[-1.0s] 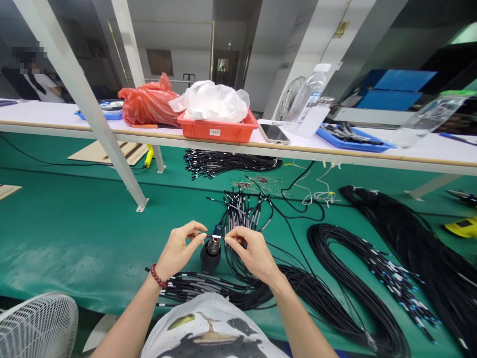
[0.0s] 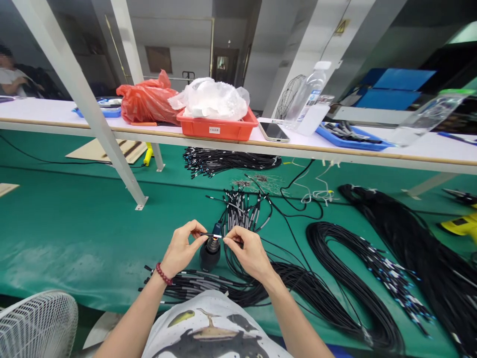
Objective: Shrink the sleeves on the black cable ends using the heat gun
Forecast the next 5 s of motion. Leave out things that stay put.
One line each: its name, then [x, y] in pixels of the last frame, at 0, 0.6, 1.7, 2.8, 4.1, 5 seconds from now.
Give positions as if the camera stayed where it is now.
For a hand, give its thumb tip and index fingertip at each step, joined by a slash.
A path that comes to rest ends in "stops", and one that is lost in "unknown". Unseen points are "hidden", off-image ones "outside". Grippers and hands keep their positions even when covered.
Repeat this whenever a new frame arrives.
black cable with white sleeve: hidden hidden hidden [166, 286] [217, 238] [216, 236]
left hand: [207, 233]/[205, 235] [206, 229]/[203, 235] [162, 274]/[164, 278] [164, 292]/[157, 308] [207, 234]/[195, 252] [207, 233]/[201, 239]
right hand: [225, 236]/[228, 245] [225, 231]/[227, 242] [247, 248]/[245, 246] [243, 256]/[237, 251] [225, 237]/[232, 245] [226, 235]/[224, 241]

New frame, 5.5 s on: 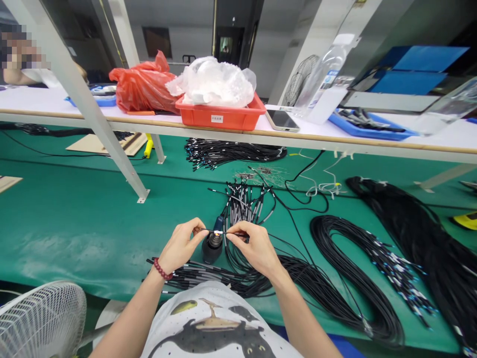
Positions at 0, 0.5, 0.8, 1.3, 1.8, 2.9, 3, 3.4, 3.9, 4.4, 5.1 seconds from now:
left hand: [208, 229]/[205, 237] [209, 229]/[205, 238] [208, 227]/[204, 239] [209, 230]/[206, 236] [208, 229]/[207, 234] [207, 229]/[206, 237] [207, 228]/[206, 237] [208, 229]/[207, 228] [206, 228]/[208, 224] [207, 227]/[207, 227] [183, 235]/[187, 230]
right hand: [229, 233]/[226, 236] [230, 233]/[227, 237] [228, 234]/[226, 238] [228, 234]/[227, 240] [229, 233]/[228, 239] [229, 232]/[230, 244] [229, 232]/[231, 245] [229, 233]/[230, 241] [227, 234]/[226, 243] [228, 234]/[226, 238] [259, 219]/[263, 212]

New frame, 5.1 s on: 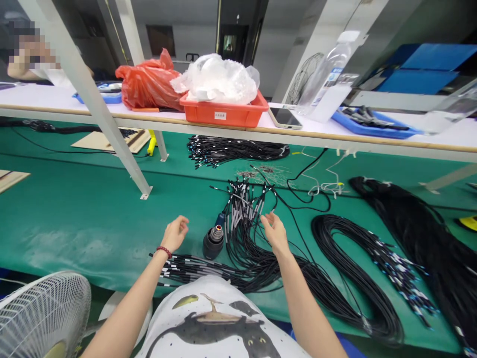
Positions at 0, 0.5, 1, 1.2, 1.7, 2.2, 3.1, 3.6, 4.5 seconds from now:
black cable with white sleeve: hidden hidden hidden hidden [163, 263] [214, 247] [220, 227] stops
left hand: [185, 229]/[189, 225] [181, 259]/[183, 259] [178, 263]/[178, 266] [177, 265]/[178, 267] [162, 261]/[160, 270] [209, 249]/[215, 251] [211, 223]/[204, 233] [211, 224]/[206, 228] [210, 220]/[205, 235]
right hand: [260, 215]/[265, 209] [250, 239]/[247, 237] [251, 238]/[248, 236] [250, 240]/[248, 237] [270, 236]/[265, 229] [232, 248]/[234, 260] [228, 227]/[236, 234] [230, 226]/[230, 233] [230, 227]/[228, 234]

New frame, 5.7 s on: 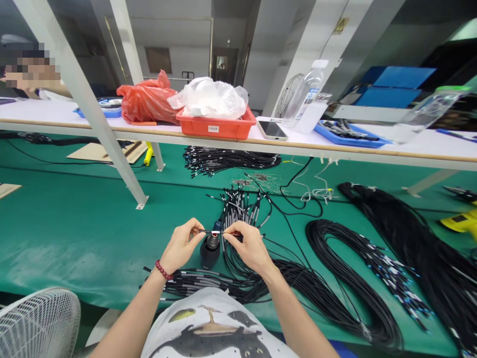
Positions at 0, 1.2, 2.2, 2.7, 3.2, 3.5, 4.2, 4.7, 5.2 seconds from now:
left hand: [206, 231]/[204, 235] [206, 229]/[201, 239] [206, 227]/[201, 240] [207, 230]/[200, 245] [208, 229]/[201, 241] [206, 228]/[203, 237] [204, 226]/[202, 232] [203, 227]/[203, 227] [181, 262]/[179, 262]
right hand: [225, 233]/[224, 237] [224, 235]/[222, 240] [226, 236]/[227, 243] [226, 229]/[230, 247] [226, 229]/[227, 244] [225, 230]/[224, 240] [222, 234]/[222, 239] [224, 232]/[222, 236] [264, 246]/[266, 241]

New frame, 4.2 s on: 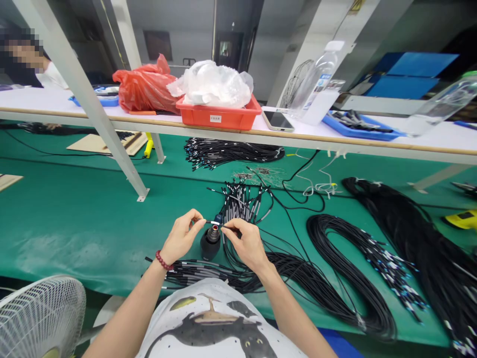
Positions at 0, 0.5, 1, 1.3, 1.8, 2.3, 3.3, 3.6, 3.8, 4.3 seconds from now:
black cable with white sleeve: hidden hidden hidden hidden [170, 265] [219, 254] [217, 227] stops
left hand: [205, 219]/[203, 226] [204, 221]/[203, 221] [182, 253]/[180, 253] [178, 263]/[179, 262] [168, 263]/[168, 268] [215, 257]/[210, 266] [207, 224]/[201, 235] stops
right hand: [223, 228]/[222, 233] [225, 226]/[223, 230] [264, 240]/[267, 235] [256, 248]/[253, 245] [255, 241]/[253, 240] [230, 263]/[224, 257] [225, 227]/[229, 236] [224, 226]/[227, 234] [224, 227]/[226, 234] [225, 228]/[222, 235]

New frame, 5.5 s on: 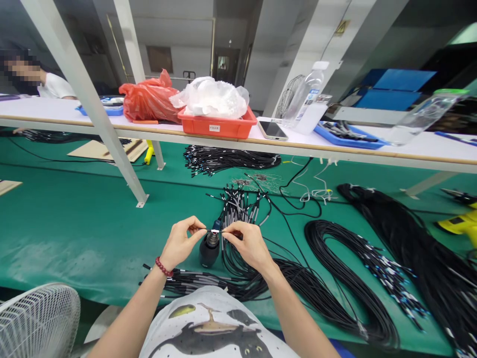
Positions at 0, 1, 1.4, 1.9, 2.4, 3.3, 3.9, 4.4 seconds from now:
right hand: [224, 233]/[222, 236] [223, 232]/[221, 237] [225, 235]/[225, 241] [224, 232]/[227, 245] [224, 232]/[224, 240] [224, 232]/[225, 245] [222, 237]/[224, 247] [223, 234]/[225, 242]

